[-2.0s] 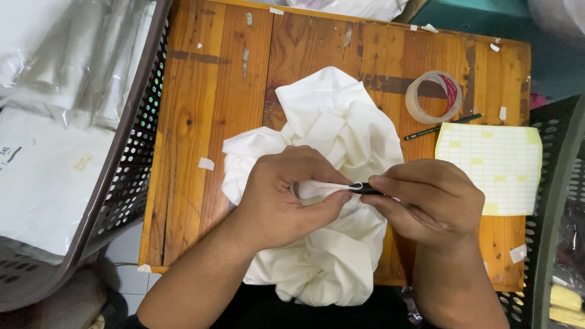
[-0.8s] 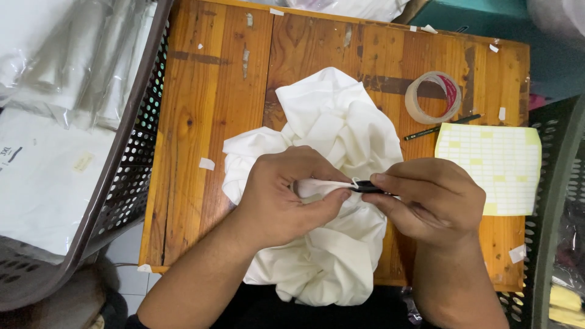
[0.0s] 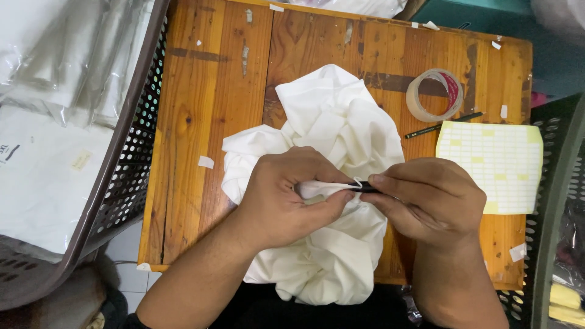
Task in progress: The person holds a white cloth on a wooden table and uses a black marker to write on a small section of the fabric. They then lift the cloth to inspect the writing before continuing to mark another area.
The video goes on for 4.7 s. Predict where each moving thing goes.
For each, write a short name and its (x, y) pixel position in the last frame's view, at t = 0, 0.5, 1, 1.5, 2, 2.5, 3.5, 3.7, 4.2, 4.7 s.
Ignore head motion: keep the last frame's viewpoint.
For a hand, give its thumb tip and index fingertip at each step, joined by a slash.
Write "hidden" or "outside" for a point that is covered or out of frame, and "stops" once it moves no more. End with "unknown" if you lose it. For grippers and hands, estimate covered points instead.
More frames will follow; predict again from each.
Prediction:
black thread snips: (375, 187) (374, 188) (373, 188) (370, 188) (372, 188) (395, 184) (417, 179) (403, 180) (390, 184) (383, 185)
left hand: (350, 193)/(349, 191) (349, 193)/(348, 190) (351, 193)/(351, 188) (349, 194)/(351, 189) (350, 193)/(349, 188) (345, 188)/(342, 181) (342, 186)/(342, 181) (338, 183)/(341, 178) (346, 188)/(341, 185) (350, 193)/(345, 188)
right hand: (362, 197)/(379, 181) (362, 195)/(378, 183) (362, 197)/(378, 183) (360, 197)/(377, 182) (363, 194)/(379, 182) (373, 194)/(388, 167) (383, 189)/(389, 166) (381, 193)/(387, 160) (368, 193)/(384, 166) (362, 195)/(377, 165)

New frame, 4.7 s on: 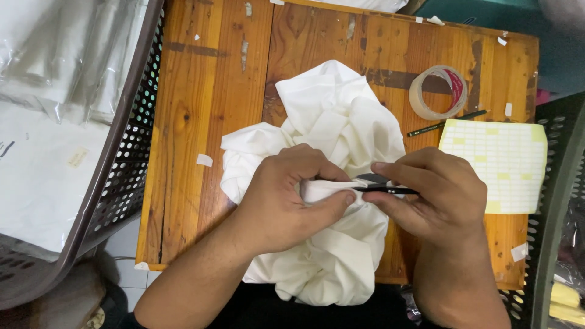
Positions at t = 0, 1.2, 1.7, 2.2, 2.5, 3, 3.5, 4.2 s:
black thread snips: (386, 186) (392, 184) (383, 188) (374, 185) (372, 186) (368, 186) stops
left hand: (352, 194)/(347, 189) (345, 184)/(345, 179) (344, 187)/(348, 185) (346, 188)/(347, 191) (346, 191)/(344, 193) (345, 192)/(346, 192) (340, 194)/(349, 190) (337, 189)/(349, 188)
right hand: (365, 196)/(380, 165) (369, 197)/(386, 166) (366, 202)/(380, 174) (363, 195)/(378, 176) (360, 196)/(378, 180) (358, 197)/(375, 181) stops

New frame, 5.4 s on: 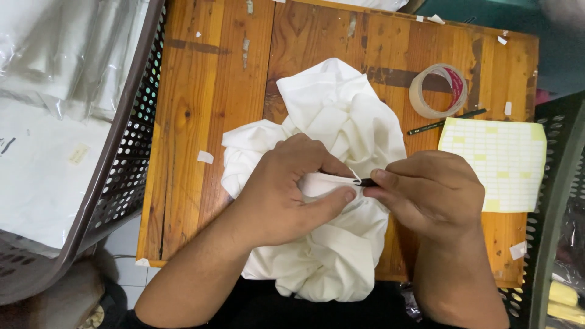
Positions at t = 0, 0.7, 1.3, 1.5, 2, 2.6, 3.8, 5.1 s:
black thread snips: (371, 183) (369, 184) (369, 187) (369, 188) (368, 187) (367, 186) (369, 188) (411, 179)
right hand: (364, 194)/(380, 178) (360, 195)/(378, 178) (360, 197)/(378, 183) (359, 197)/(376, 182) (359, 196)/(377, 183) (359, 197)/(377, 183) (360, 200)/(377, 180) (397, 192)/(399, 154)

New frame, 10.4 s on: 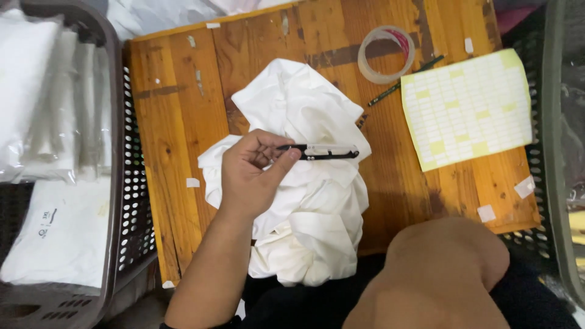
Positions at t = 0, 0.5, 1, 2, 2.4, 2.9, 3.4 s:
black thread snips: (318, 152) (318, 152) (312, 153) (307, 154) (305, 150) (301, 152) (301, 163)
left hand: (293, 153)/(286, 142) (296, 154)/(288, 143) (291, 156)/(283, 146) (279, 156)/(273, 145) (280, 154)/(273, 145) (272, 155)/(266, 146) (274, 164)/(266, 157)

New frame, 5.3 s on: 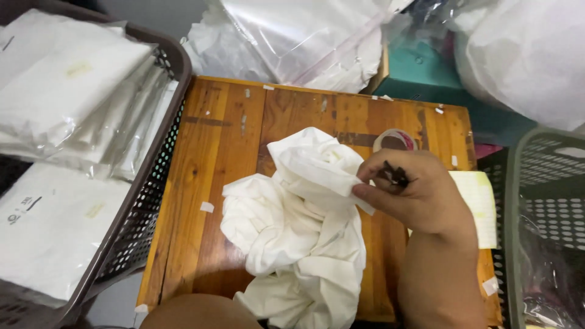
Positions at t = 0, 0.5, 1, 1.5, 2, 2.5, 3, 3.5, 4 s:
white cloth garment: (303, 224) (321, 233) (323, 227) (326, 234) (318, 230) (307, 232) (307, 227) (308, 230) (312, 231)
black thread snips: (395, 175) (416, 184) (423, 184) (429, 175) (398, 180) (406, 156) (393, 155) (396, 145) (383, 208)
right hand: (356, 189)/(364, 185) (369, 196)/(379, 194) (377, 199)/(389, 196) (387, 174)/(392, 186) (352, 192)/(359, 190) (363, 160)/(369, 162) (362, 154)/(362, 157) (399, 146)/(390, 129) (370, 212)/(377, 196)

